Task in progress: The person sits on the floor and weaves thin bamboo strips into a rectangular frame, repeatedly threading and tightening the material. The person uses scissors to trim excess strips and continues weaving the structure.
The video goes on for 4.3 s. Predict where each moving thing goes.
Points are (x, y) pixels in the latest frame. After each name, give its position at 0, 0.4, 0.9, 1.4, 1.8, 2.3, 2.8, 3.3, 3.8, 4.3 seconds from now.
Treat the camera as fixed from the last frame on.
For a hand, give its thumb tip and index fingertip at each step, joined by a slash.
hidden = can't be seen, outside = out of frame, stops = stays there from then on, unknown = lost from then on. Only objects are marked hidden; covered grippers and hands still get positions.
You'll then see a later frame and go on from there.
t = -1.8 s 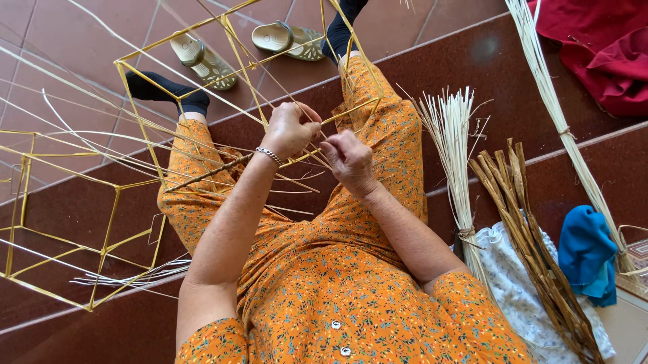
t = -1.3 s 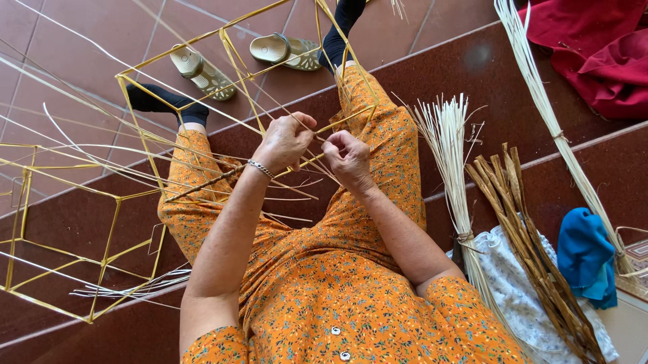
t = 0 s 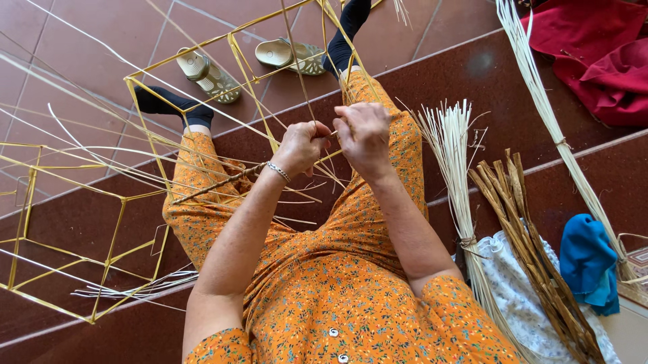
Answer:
yellow rectangular wire frame with bamboo strips: (255, 103) (258, 103) (252, 104) (247, 112) (259, 105) (253, 108) (242, 114) (245, 108) stops
thin tan binding strip: (301, 76) (302, 81) (274, 130) (134, 231) (163, 299) (160, 311) (130, 222) (277, 85) (285, 90) hidden
left hand: (326, 139)/(330, 137) (328, 139)/(330, 140) (298, 147)/(279, 110) (138, 234)/(123, 218) (97, 304)/(99, 302) (123, 299)/(131, 302) (97, 230)/(93, 220) (305, 107)/(302, 112) (317, 124)/(313, 128) (322, 137)/(318, 130)
right hand: (337, 119)/(338, 115) (339, 137)/(339, 132) (330, 130)/(332, 127) (319, 135)/(325, 136) (335, 133)/(338, 135) (326, 133)/(331, 132) (322, 134)/(321, 135) (328, 135)/(329, 137) (321, 137)/(326, 137) (353, 132)/(351, 126)

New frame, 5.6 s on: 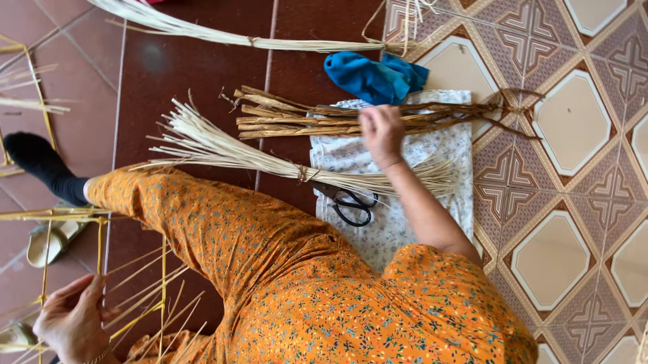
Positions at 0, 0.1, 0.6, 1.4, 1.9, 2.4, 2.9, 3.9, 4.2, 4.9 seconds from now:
yellow rectangular wire frame with bamboo strips: (66, 288) (70, 283) (78, 277) (67, 277) (69, 285) (64, 295) (60, 292) (60, 300) (49, 293) (54, 280)
black-handled scissors: (342, 200) (342, 200) (342, 200) (342, 200) (342, 200) (342, 200) (342, 200) (342, 200) (332, 197) (393, 187)
bunch of brown dried stalks: (339, 121) (348, 116) (356, 131) (358, 129) (342, 129) stops
thin brown fiber strand: hidden hidden hidden hidden hidden (357, 93) (354, 125) (332, 152) (319, 163) (319, 163)
left hand: (97, 277)/(92, 279) (100, 280)/(97, 280) (105, 277)/(104, 279) (92, 278)/(92, 281) (93, 278)/(94, 283) (101, 274)/(97, 277) (98, 269)/(93, 272) (101, 269)/(93, 271) (88, 269)/(81, 271) (88, 255)/(83, 257)
right hand: (360, 114)/(362, 113) (383, 116)/(385, 113) (423, 111)/(420, 112) (462, 94)/(462, 96) (431, 106)/(429, 109) (350, 106)/(349, 105) (334, 153)/(330, 154) (334, 163)/(342, 166) (357, 200)/(349, 193) (409, 191)/(386, 189)

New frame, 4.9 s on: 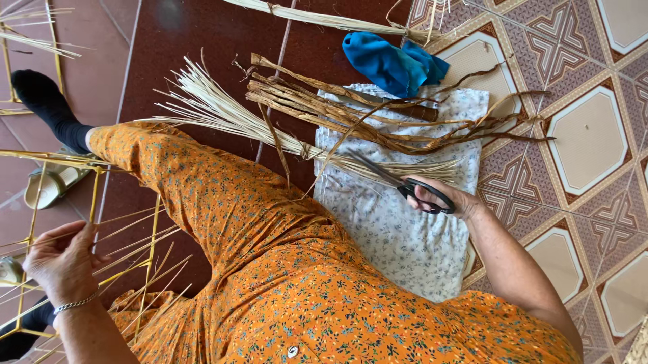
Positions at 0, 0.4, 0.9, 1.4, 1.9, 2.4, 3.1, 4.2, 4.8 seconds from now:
yellow rectangular wire frame with bamboo strips: (56, 248) (56, 254) (60, 253) (56, 256) (58, 250) (23, 244) (31, 248) (11, 248) (9, 251)
black-handled scissors: (403, 185) (376, 173) (371, 176) (381, 201) (377, 202) (377, 202) hidden hidden hidden
thin brown fiber strand: (334, 149) (334, 149) (334, 149) (334, 149) (334, 149) (213, 192) (57, 248) outside outside
left hand: (91, 226)/(85, 227) (94, 225)/(88, 230) (96, 225)/(91, 230) (94, 227)/(88, 232) (95, 221)/(88, 223) (107, 200)/(105, 193) (109, 193)/(108, 192) (106, 190)/(101, 183) (113, 194)/(110, 187)
right hand: (420, 190)/(396, 185) (387, 177)/(372, 182) (375, 178)/(363, 180) (379, 220)/(386, 192) (364, 155)/(363, 150) (357, 113)/(358, 112) (143, 197)/(150, 200) (72, 176)/(65, 167) (82, 157)/(88, 156)

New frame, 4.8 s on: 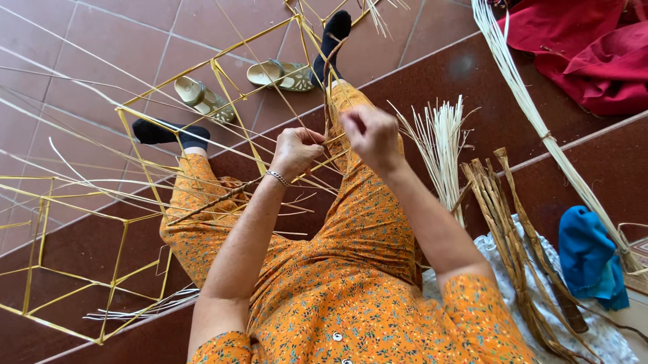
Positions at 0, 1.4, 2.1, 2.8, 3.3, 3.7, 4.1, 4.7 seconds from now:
yellow rectangular wire frame with bamboo strips: (239, 119) (241, 120) (235, 121) (242, 120) (240, 121) (236, 133) (253, 137) (263, 133)
short tied bundle of white bamboo strips: (449, 187) (449, 187) (449, 187) (449, 187) (449, 187) (449, 187) (500, 229) (504, 230)
thin brown fiber strand: (329, 126) (337, 88) (338, 113) (344, 94) (338, 124) (342, 158) (350, 171) (358, 173)
left hand: (321, 148)/(323, 142) (329, 150)/(329, 139) (315, 156)/(310, 118) (323, 147)/(325, 134) (327, 139)/(328, 139) (328, 142)/(329, 142) (329, 145)/(330, 147) (338, 143)/(336, 131)
right hand: (346, 118)/(347, 120) (325, 112)/(328, 100) (343, 165)/(351, 164) (323, 101)/(336, 92) (343, 143)/(347, 138) (345, 185)/(353, 182) (439, 189)/(443, 189) (475, 237)/(489, 234)

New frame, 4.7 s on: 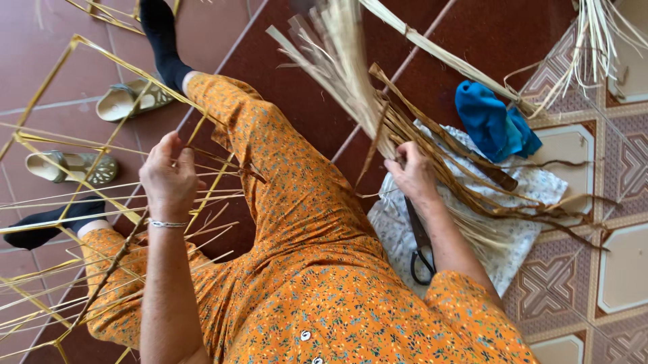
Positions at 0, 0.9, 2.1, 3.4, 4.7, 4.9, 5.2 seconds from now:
short tied bundle of white bamboo strips: (387, 147) (383, 153) (342, 170) stops
long pale bamboo strip: hidden (311, 121) (160, 156) (123, 270) outside outside outside
left hand: (186, 145)/(176, 134) (312, 121)/(316, 119) outside outside (92, 273)/(72, 272) (62, 279)/(55, 268) (99, 264)/(81, 261)
right hand: (388, 160)/(398, 151) (391, 168)/(397, 157) (312, 158)/(302, 120) (292, 68)/(288, 61) (149, 225)/(129, 222) (132, 236)/(112, 233) (151, 213)/(135, 211)

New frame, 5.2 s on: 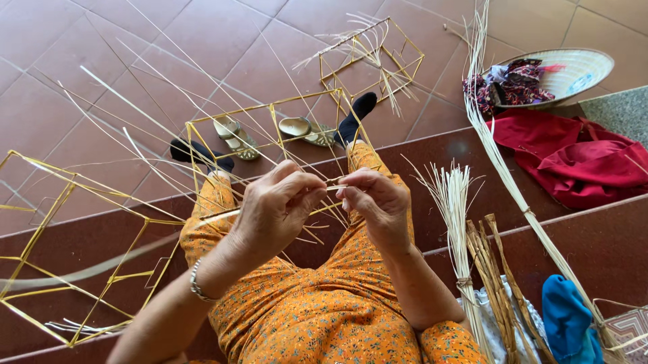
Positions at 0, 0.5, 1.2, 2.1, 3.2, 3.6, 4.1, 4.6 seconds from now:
long pale bamboo strip: (218, 215) (233, 251) (233, 255) (228, 250) (303, 316) (324, 264) (363, 256) (372, 239)
left hand: (324, 193)/(320, 185) (325, 206)/(322, 201) (329, 206)/(330, 198) (312, 239)/(316, 233) (299, 305)/(298, 286) (314, 259)/(321, 249) (349, 248)/(355, 240) (355, 237)/(360, 230)
right hand: (349, 190)/(343, 183) (340, 198)/(338, 196) (341, 200)/(338, 202) (360, 202)/(355, 208) (443, 202)/(430, 209) (484, 171)/(479, 173) (386, 244)/(378, 218) (413, 214)/(399, 216)

